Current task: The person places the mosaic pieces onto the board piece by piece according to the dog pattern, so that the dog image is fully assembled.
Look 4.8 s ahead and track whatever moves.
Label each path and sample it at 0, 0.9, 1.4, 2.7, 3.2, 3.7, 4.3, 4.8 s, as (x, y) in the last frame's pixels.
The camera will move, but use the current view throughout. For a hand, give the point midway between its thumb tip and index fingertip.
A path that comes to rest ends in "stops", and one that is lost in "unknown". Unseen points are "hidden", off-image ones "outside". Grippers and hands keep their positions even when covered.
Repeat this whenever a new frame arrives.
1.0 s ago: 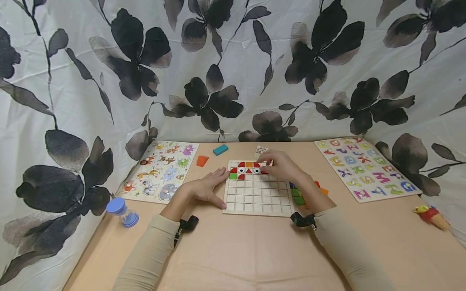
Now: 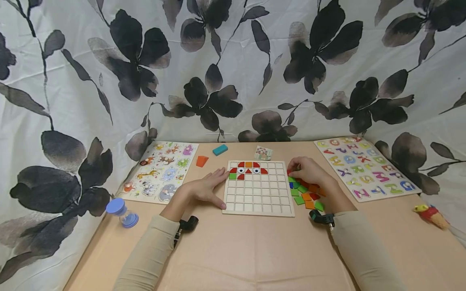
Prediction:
red rounded mosaic tile: (291, 172) (255, 172) (255, 174) stops
green square mosaic tile: (296, 171) (296, 171) (296, 171) (296, 171) (295, 169) (269, 168) (264, 177) (265, 177)
right hand: (288, 173) (254, 172) (253, 176) (295, 169) (293, 168) (269, 166) (262, 176) (270, 170)

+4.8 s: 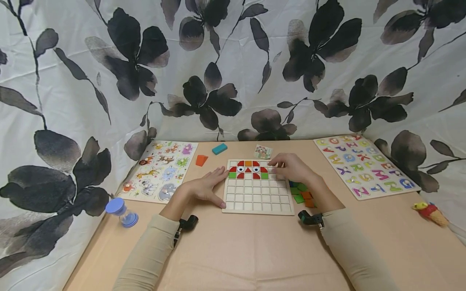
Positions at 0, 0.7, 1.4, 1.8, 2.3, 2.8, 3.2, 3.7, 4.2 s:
red rounded mosaic tile: hidden (297, 175) (273, 163) (240, 170) (233, 181) stops
right hand: (270, 168) (294, 174) (271, 163) (238, 176) (230, 182) (232, 181) (259, 172) (289, 172) (304, 183)

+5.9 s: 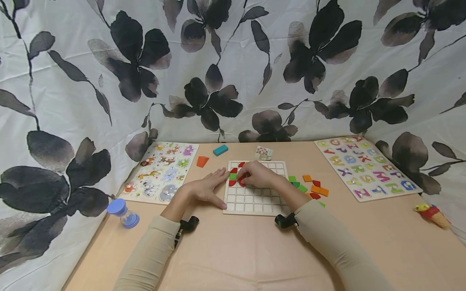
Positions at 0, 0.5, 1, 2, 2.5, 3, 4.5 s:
orange square mosaic tile: (307, 178) (307, 178) (306, 178) (305, 177) (271, 173) (250, 180) (249, 183)
right hand: (238, 181) (238, 185) (269, 172) (304, 177) (270, 174) (248, 182) (295, 168)

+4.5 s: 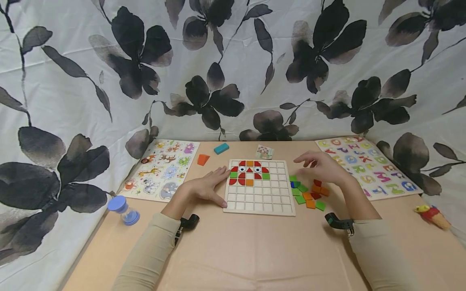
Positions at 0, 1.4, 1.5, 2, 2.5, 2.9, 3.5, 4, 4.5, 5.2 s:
red rounded mosaic tile: (317, 183) (279, 167) (273, 169) (259, 176) (258, 182) stops
right hand: (296, 168) (279, 167) (273, 168) (258, 176) (257, 185) (256, 186) (255, 185) (277, 173) (313, 193) (312, 192)

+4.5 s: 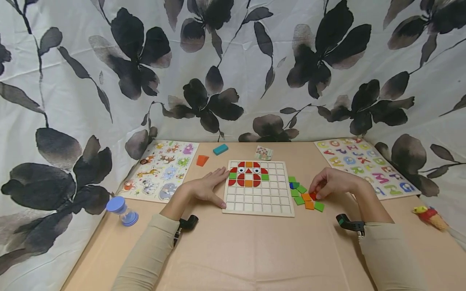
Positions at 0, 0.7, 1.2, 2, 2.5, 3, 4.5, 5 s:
red rounded mosaic tile: (314, 196) (311, 193) (285, 172) (264, 181) stops
green square mosaic tile: (319, 206) (319, 206) (319, 206) (319, 206) (319, 206) (319, 206) (320, 204) (274, 178)
right hand: (313, 194) (311, 194) (286, 173) (263, 182) (264, 185) (279, 173) (320, 207) (276, 180)

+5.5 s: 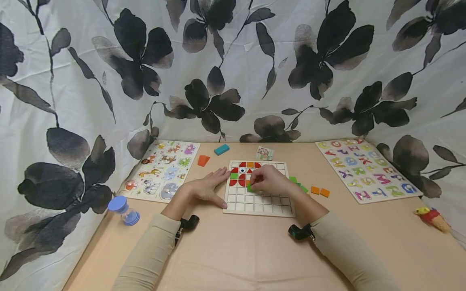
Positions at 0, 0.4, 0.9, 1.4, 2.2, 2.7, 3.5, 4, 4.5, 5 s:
orange square mosaic tile: (315, 190) (315, 190) (315, 190) (315, 190) (312, 185) (280, 168) (258, 191) stops
right hand: (250, 188) (248, 190) (259, 179) (305, 181) (310, 185) (278, 167) (256, 191) (256, 189) (296, 177) (323, 192)

